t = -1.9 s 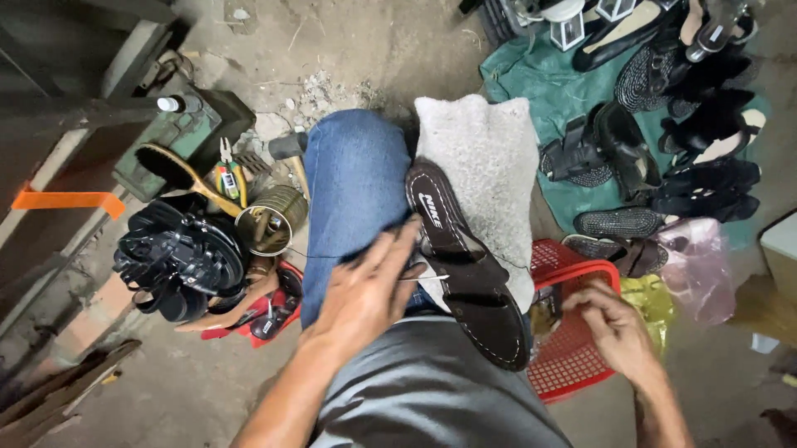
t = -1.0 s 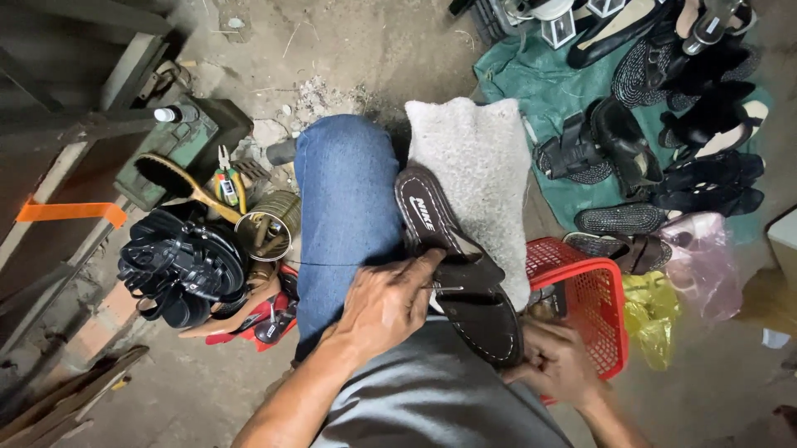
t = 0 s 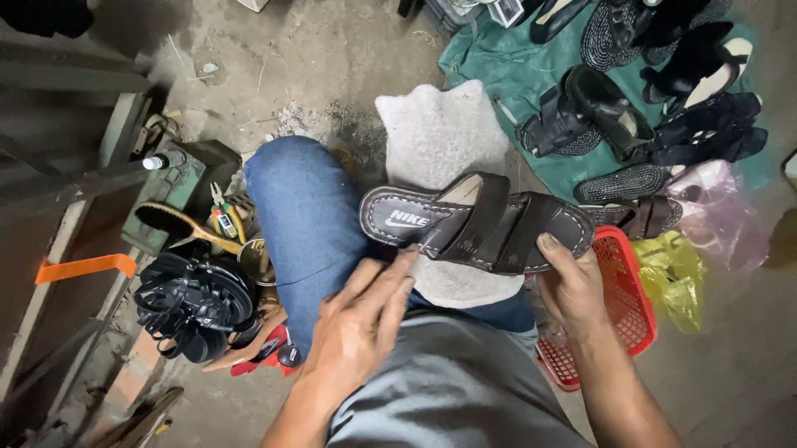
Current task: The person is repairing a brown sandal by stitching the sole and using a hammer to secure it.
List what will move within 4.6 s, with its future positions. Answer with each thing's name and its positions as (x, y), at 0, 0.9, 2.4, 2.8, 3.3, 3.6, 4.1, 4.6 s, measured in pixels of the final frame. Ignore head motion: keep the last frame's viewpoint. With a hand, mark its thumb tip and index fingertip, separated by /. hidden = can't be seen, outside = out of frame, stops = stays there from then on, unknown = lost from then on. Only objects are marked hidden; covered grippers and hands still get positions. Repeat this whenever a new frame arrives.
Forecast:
brown Nike sandal: (478, 225) (481, 229) (442, 265) (442, 268) (439, 271) (420, 292) (355, 357) (350, 380)
stitching awl: (408, 254) (433, 239) (386, 284) (384, 281) (385, 282) hidden hidden hidden
left hand: (404, 286)/(411, 250) (428, 271)/(440, 234) (399, 275)/(419, 252) (396, 275)/(418, 253) (400, 278)/(412, 274) (386, 291)/(390, 281) (322, 352)/(336, 338) (324, 359)/(330, 354)
right hand: (544, 244)/(542, 228) (546, 248)/(546, 236) (477, 334)/(470, 264) (478, 337)/(467, 267) (472, 342)/(462, 275) (444, 370)/(440, 300) (393, 426)/(370, 376) outside/(351, 420)

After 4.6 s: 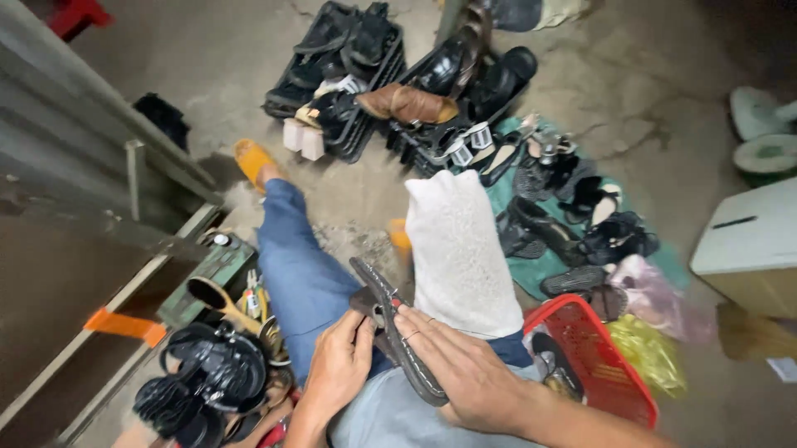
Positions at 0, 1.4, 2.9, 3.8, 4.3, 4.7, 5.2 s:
brown Nike sandal: (392, 326) (374, 258) (390, 256) (391, 263) (386, 269) (375, 266) (375, 266)
stitching awl: hidden hidden hidden hidden (311, 320) (330, 291) (334, 268)
thin black thread: hidden hidden hidden hidden (341, 309) (345, 297) (350, 281)
left hand: (369, 326)/(372, 325) (359, 258)/(360, 251) (385, 245)/(370, 260) (376, 258)/(364, 274) (332, 306)/(310, 317) (341, 290)/(335, 307) (321, 264)/(345, 290)
right hand: (435, 389)/(400, 322) (389, 324)/(384, 247) (410, 249)/(400, 240) (422, 238)/(403, 238) (424, 266)/(405, 246) (492, 303)/(478, 301) (370, 235)/(364, 238)

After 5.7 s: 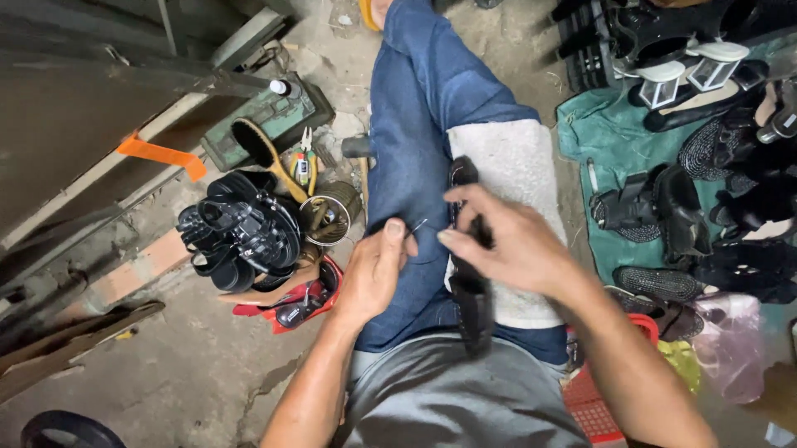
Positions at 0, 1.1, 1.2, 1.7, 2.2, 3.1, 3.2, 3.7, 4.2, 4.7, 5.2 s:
brown Nike sandal: (468, 255) (477, 248) (477, 247) (480, 248) (468, 245) (511, 262) (511, 261) (516, 261) (480, 268) (465, 269) (465, 269)
stitching awl: (410, 231) (435, 223) (435, 233) (430, 235) (421, 262) (469, 247) (470, 245) (467, 254) (449, 259) (430, 264) (412, 270)
thin black thread: (423, 259) (443, 222) (444, 227) (449, 223) (427, 253) (362, 251) (362, 252) (375, 249) (364, 303) (493, 267) (495, 267)
left hand: (389, 225)/(413, 261) (424, 219)/(425, 253) (434, 232)/(423, 262) (455, 233)/(454, 218) (441, 268)/(425, 285) (457, 245)/(465, 251) (463, 244)/(474, 241) (480, 244)/(485, 240) (165, 298)/(168, 305) (113, 295)/(117, 311) (425, 262)/(424, 226)
right hand: (451, 243)/(450, 201) (464, 227)/(459, 222) (468, 224)/(461, 220) (470, 227)/(465, 221) (484, 308)/(507, 256) (562, 307)/(556, 272) (563, 308)/(557, 293) (555, 311)/(553, 299) (484, 343)/(517, 322) (675, 258)/(695, 285) (516, 273)/(532, 280)

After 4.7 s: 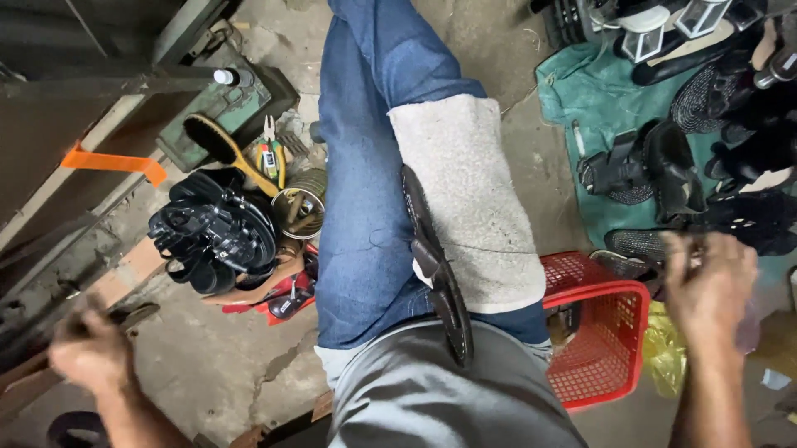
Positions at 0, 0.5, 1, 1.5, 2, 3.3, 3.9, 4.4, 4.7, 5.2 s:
brown Nike sandal: (436, 264) (436, 264) (436, 264) (446, 257) (449, 265) (516, 233) (514, 240) (518, 219) (520, 216) (514, 216)
stitching awl: (408, 255) (389, 262) (402, 264) (402, 262) (409, 264) (496, 267) (444, 249) (469, 250) (491, 237) (455, 244)
thin black thread: (479, 249) (480, 251) (348, 237) stops
left hand: (80, 298)/(88, 314) (403, 253)/(400, 215) (402, 263)/(416, 259) (408, 271)/(424, 247) (418, 269)/(433, 247) (482, 296)/(503, 259) (417, 302)/(438, 251) (445, 290)/(467, 251) (481, 265)/(499, 235) (485, 256)/(504, 223)
right hand: (665, 235)/(685, 262) (501, 257)/(517, 264) (475, 251)/(472, 230) (485, 380)/(483, 257) (477, 375)/(505, 335) (571, 266)/(567, 251) (544, 289)/(535, 277) (578, 241)/(581, 221) (576, 231)/(570, 221) (572, 231)/(568, 217)

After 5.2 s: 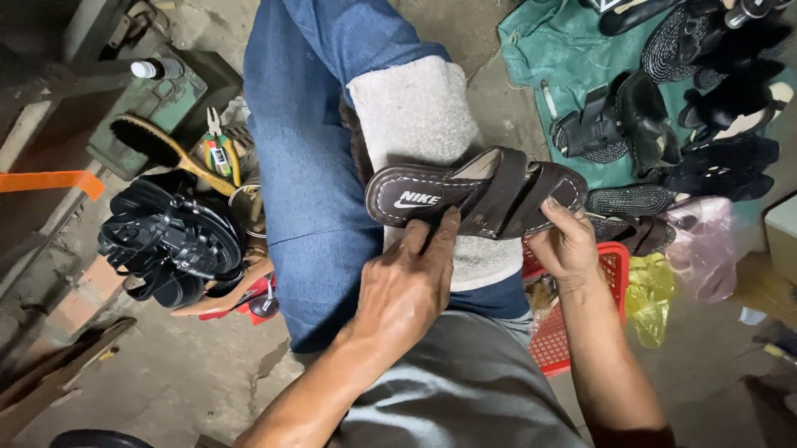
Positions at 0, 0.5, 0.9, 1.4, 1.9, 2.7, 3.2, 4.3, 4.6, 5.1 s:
brown Nike sandal: (477, 198) (472, 195) (427, 226) (438, 237) (433, 235) (429, 231) (394, 253) (399, 250) (401, 253) (399, 263)
stitching awl: (405, 242) (368, 253) (341, 262) (364, 258) (364, 254) (363, 236) (340, 256) hidden hidden hidden
thin black thread: (309, 235) (309, 235) hidden hidden hidden hidden hidden (484, 203) (484, 205) hidden
left hand: (442, 250)/(459, 211) (434, 249)/(449, 208) (366, 257)/(387, 222) (388, 249)/(413, 222) (390, 242)/(410, 215) (401, 234)/(413, 215) (366, 258)/(370, 246) (389, 259)/(379, 261) (395, 257)/(374, 261) (393, 265)/(360, 277)
right hand: (549, 202)/(543, 188) (546, 206)/(542, 196) (463, 288)/(462, 229) (467, 307)/(458, 238) (474, 310)/(460, 232) (465, 300)/(459, 231) (462, 339)/(454, 249) (425, 243)/(416, 230) (429, 253)/(421, 241) (444, 258)/(390, 222)

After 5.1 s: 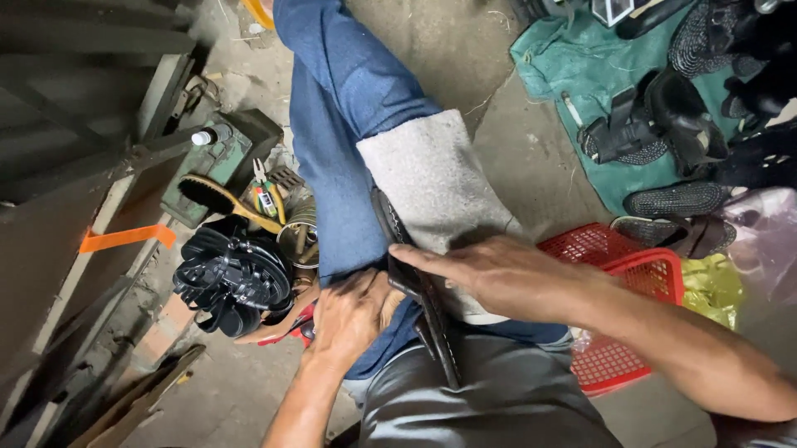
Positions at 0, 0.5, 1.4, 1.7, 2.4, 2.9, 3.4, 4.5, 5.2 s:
brown Nike sandal: (415, 284) (416, 287) (390, 286) (413, 274) (408, 276) (409, 277) (432, 278) (423, 278) (464, 269)
stitching awl: hidden (358, 291) (343, 268) (348, 264) (359, 258) (354, 264) (346, 303) (403, 270) (422, 267)
thin black thread: hidden hidden hidden hidden (379, 253) (391, 247) (380, 274) (518, 337) (314, 279)
left hand: (410, 286)/(382, 299) (386, 291)/(345, 296) (355, 271)/(340, 271) (346, 265)/(339, 282) (340, 260)/(349, 283) (375, 265)/(384, 259) (365, 305)/(350, 319) (396, 271)/(399, 252) (404, 272)/(410, 254)
right hand: (455, 276)/(401, 247) (439, 266)/(375, 250) (395, 270)/(374, 230) (391, 279)/(384, 241) (386, 253)/(394, 255) (394, 260)/(389, 252) (454, 292)/(454, 260) (558, 336)/(544, 343) (538, 310)/(520, 281)

